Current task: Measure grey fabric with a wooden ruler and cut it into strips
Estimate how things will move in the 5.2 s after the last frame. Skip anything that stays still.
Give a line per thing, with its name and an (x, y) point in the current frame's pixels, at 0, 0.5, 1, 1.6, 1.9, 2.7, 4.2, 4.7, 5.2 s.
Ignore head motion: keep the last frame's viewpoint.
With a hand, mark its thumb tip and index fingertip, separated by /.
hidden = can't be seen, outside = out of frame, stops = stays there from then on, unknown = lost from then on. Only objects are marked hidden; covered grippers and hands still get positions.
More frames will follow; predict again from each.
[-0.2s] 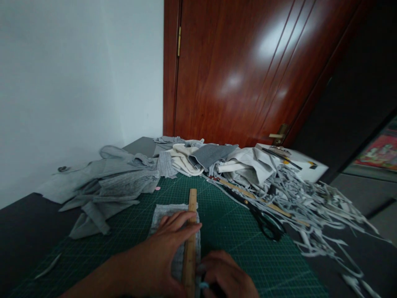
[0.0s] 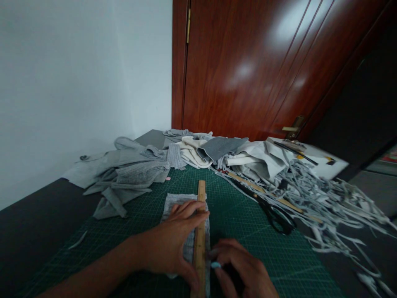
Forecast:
wooden ruler: (200, 238) (199, 240) (199, 232) (199, 226) (200, 223) (199, 227) (200, 233) stops
grey ribbed fabric piece: (188, 247) (189, 245) (189, 243) (189, 237) (189, 236) (189, 240) (189, 245) stops
light blue tailor's chalk: (216, 265) (221, 257) (221, 249) (213, 209) (211, 216) stops
left hand: outside/(214, 215) outside/(213, 213) outside/(209, 209) (198, 281)/(208, 207) (198, 277)/(209, 221) (200, 283)/(208, 222) (200, 293)/(209, 210) (196, 292)/(210, 210) (203, 284)/(211, 211)
right hand: (223, 267)/(215, 270) (226, 262)/(218, 264) (220, 245)/(223, 258) (216, 212)/(213, 214) (213, 218)/(208, 217) (214, 221)/(208, 218) (214, 220)/(212, 222) stops

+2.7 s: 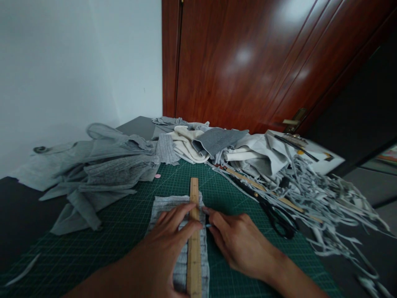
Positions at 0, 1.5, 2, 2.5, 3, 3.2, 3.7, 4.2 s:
wooden ruler: (194, 238) (195, 247) (195, 248) (195, 249) (194, 246) (195, 245) (195, 243) (196, 241)
grey ribbed fabric piece: (182, 257) (182, 265) (180, 266) (181, 265) (182, 261) (183, 261) (182, 261) (184, 264)
light blue tailor's chalk: (208, 225) (209, 225) (209, 226) (209, 227) (209, 226) (210, 226) (214, 204) (204, 207)
left hand: outside/(205, 231) outside/(206, 216) outside/(207, 217) outside/(209, 218) outside/(205, 215) outside/(204, 214) outside/(203, 213) (186, 238)/(203, 216)
right hand: (213, 230)/(205, 225) (213, 229)/(210, 231) (212, 229)/(210, 232) (212, 230)/(208, 230) (213, 230)/(210, 232) (213, 229)/(211, 233) (212, 204)/(218, 208) (205, 209)/(206, 207)

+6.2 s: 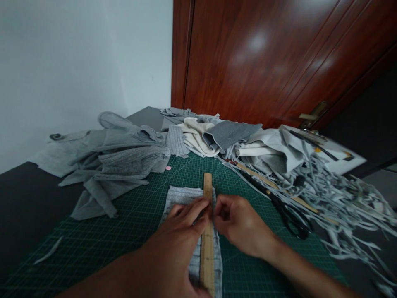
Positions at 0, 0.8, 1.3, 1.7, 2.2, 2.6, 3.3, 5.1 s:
right hand: (217, 215)/(216, 216) (217, 221)/(217, 224) (218, 222)/(217, 226) (219, 224)/(218, 229) (219, 239)/(217, 244) (220, 252)/(217, 256) (222, 267)/(221, 269) unknown

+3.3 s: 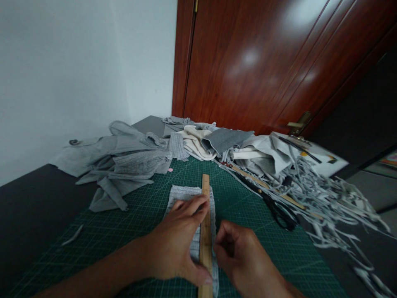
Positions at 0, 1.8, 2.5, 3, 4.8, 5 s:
wooden ruler: (206, 233) (204, 231) (215, 247) (214, 233) (133, 189) (133, 189)
grey ribbed fabric piece: (195, 242) (194, 238) (185, 214) (181, 223) (191, 223) (191, 223)
light blue tailor's chalk: hidden hidden (254, 217) (216, 215) (239, 202) (239, 202)
left hand: (214, 285)/(211, 205) (214, 287)/(213, 205) (207, 268)/(233, 244) (214, 268)/(229, 261) unknown

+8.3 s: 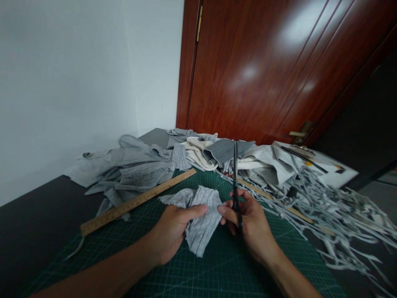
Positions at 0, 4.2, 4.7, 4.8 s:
grey ribbed fabric piece: (198, 215) (164, 171) (162, 169) (162, 168)
left hand: (214, 208)/(216, 203) (187, 179)/(182, 163) (184, 177)/(177, 159) (184, 177)/(178, 160)

